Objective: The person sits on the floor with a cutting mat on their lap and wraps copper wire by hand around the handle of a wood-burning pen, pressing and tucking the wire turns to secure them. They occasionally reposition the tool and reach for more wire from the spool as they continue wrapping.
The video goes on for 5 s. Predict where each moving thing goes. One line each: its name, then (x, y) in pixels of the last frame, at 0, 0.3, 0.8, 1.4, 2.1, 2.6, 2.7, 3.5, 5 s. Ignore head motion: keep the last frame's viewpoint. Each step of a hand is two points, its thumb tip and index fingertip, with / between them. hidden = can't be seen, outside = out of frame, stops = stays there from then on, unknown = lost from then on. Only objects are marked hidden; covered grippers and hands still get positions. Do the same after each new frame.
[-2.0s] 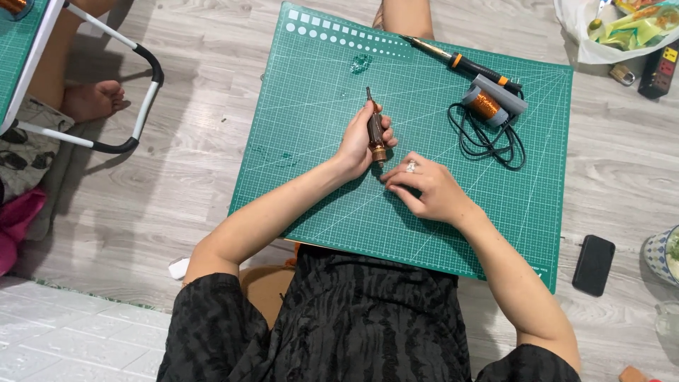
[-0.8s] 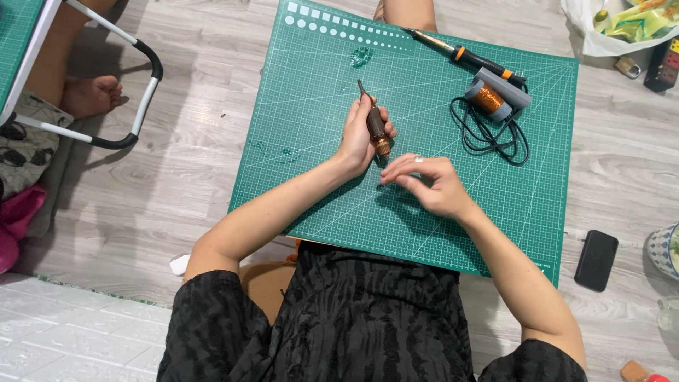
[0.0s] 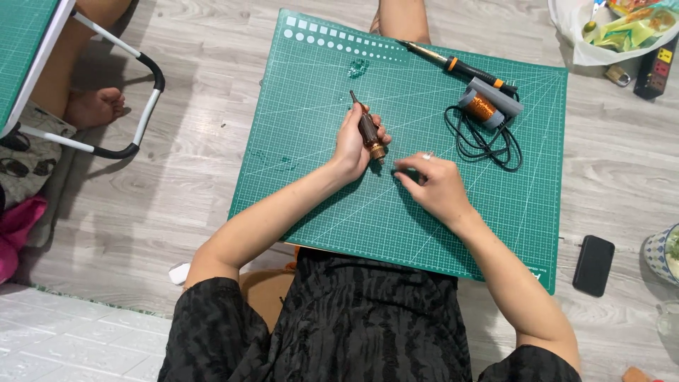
right hand: (399, 173)/(396, 162) (392, 174)/(388, 171) (402, 162)/(397, 161) (401, 168)/(402, 167) (437, 152)/(437, 150) (438, 138)/(441, 138) (434, 140)/(436, 139) (397, 168)/(395, 168) (399, 162)/(388, 153)

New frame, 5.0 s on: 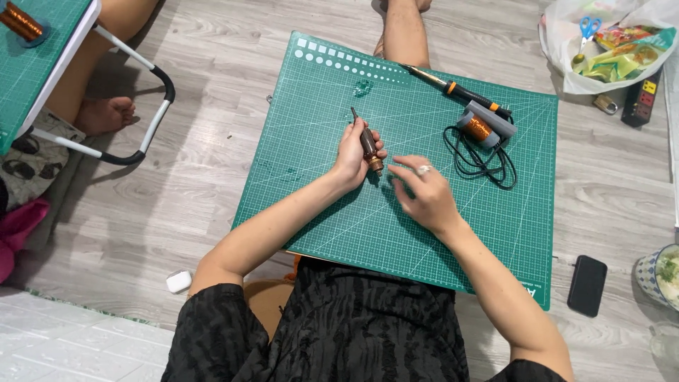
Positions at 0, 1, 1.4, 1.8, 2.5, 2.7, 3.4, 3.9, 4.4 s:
right hand: (399, 176)/(389, 167) (443, 162)/(424, 169) (435, 169)/(414, 158) (392, 173)/(388, 173) (388, 178)/(386, 182) (395, 173)/(392, 178) (436, 157)/(425, 167) (397, 197)/(388, 211) (453, 168)/(431, 175)

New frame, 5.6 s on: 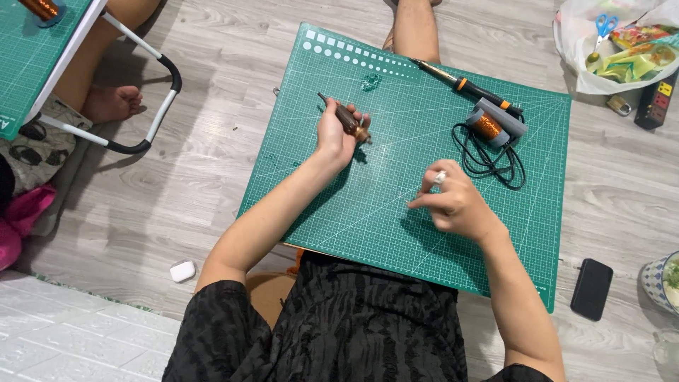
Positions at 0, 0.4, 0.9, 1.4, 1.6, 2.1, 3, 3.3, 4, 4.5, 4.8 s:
brown-handled pen tool wound with copper wire: (346, 118) (352, 122) (357, 126) (358, 129) (383, 150) (404, 171) (410, 174) (412, 176) (415, 189) (411, 177) (415, 192)
left hand: (326, 99)/(337, 106) (337, 101)/(340, 106) (347, 101)/(350, 105) (353, 102)/(358, 108) (390, 124)/(393, 130) (413, 160)/(417, 162) (414, 159)/(417, 167) (417, 167)/(420, 173) (425, 190)/(426, 191) (420, 173)/(425, 171) (427, 189)/(432, 189)
right hand: (425, 189)/(413, 207) (431, 201)/(417, 214) (500, 158)/(485, 157) (489, 162)/(469, 164) (471, 160)/(454, 160) (419, 190)/(422, 176) (444, 164)/(436, 160) (448, 159)/(438, 156) (461, 150)/(449, 144) (469, 156)/(457, 151) (448, 166)/(437, 160)

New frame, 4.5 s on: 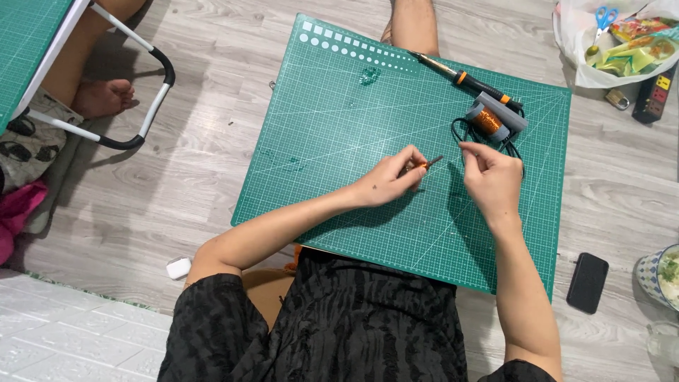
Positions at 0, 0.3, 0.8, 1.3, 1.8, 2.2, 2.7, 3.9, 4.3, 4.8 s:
brown-handled pen tool wound with copper wire: (411, 174) (415, 189) (421, 208) (419, 205) (414, 184) (398, 153) (406, 163) (406, 163) (401, 153) (406, 161)
left hand: (421, 170)/(425, 168) (427, 186)/(433, 186) (431, 213)/(434, 201) (431, 210)/(431, 191) (427, 183)/(427, 176) (399, 139)/(399, 136) (408, 146)/(413, 144) (415, 159)/(413, 153) (409, 146)/(408, 141) (419, 160)/(417, 153)
right hand: (469, 153)/(457, 147) (448, 163)/(437, 156) (435, 173)/(426, 163) (438, 164)/(439, 157) (449, 161)/(452, 159) (434, 164)/(428, 163) (439, 162)/(427, 160) (434, 169)/(433, 168) (446, 161)/(443, 184) (447, 164)/(461, 197)

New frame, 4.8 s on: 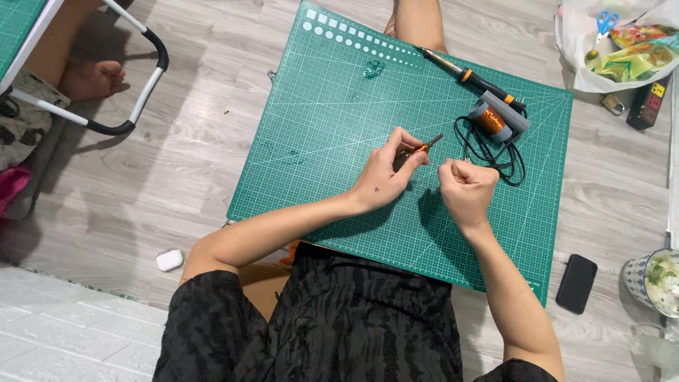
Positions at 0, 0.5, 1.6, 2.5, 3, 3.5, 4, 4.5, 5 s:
brown-handled pen tool wound with copper wire: (410, 156) (413, 166) (412, 185) (409, 171) (409, 197) (408, 171) (402, 152) (402, 152) (397, 148)
left hand: (423, 155)/(421, 148) (426, 163)/(429, 157) (429, 183)/(435, 179) (420, 167)/(423, 166) (423, 200)/(425, 168) (424, 172)/(427, 168) (414, 148)/(418, 141) (407, 143)/(416, 136) (411, 144)/(416, 135)
right hand: (451, 160)/(463, 195) (440, 161)/(460, 193) (440, 166)/(451, 181) (436, 165)/(425, 166) (429, 172)/(449, 175) (436, 168)/(469, 182) (435, 160)/(427, 153) (435, 157)/(423, 153) (439, 155)/(428, 151)

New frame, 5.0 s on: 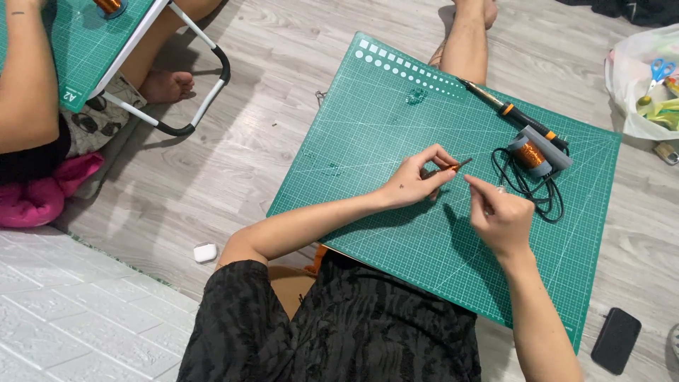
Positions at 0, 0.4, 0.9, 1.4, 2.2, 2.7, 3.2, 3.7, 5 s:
brown-handled pen tool wound with copper wire: (436, 173) (441, 181) (443, 186) (441, 184) (437, 169) (436, 171) (445, 208) (444, 209) (447, 203)
left hand: (450, 170)/(456, 162) (457, 184)/(460, 176) (461, 189)/(464, 179) (459, 186)/(460, 174) (451, 171)/(453, 161) (450, 172)/(453, 162) (453, 210)/(463, 202) (457, 215)/(460, 207) (457, 204)/(462, 201)
right hand: (478, 183)/(467, 178) (505, 176)/(500, 170) (466, 194)/(473, 165) (473, 186)/(475, 181) (471, 201)/(459, 195) (464, 209)/(445, 206) (478, 194)/(462, 189) (479, 189)/(477, 188) (475, 192)/(473, 192)

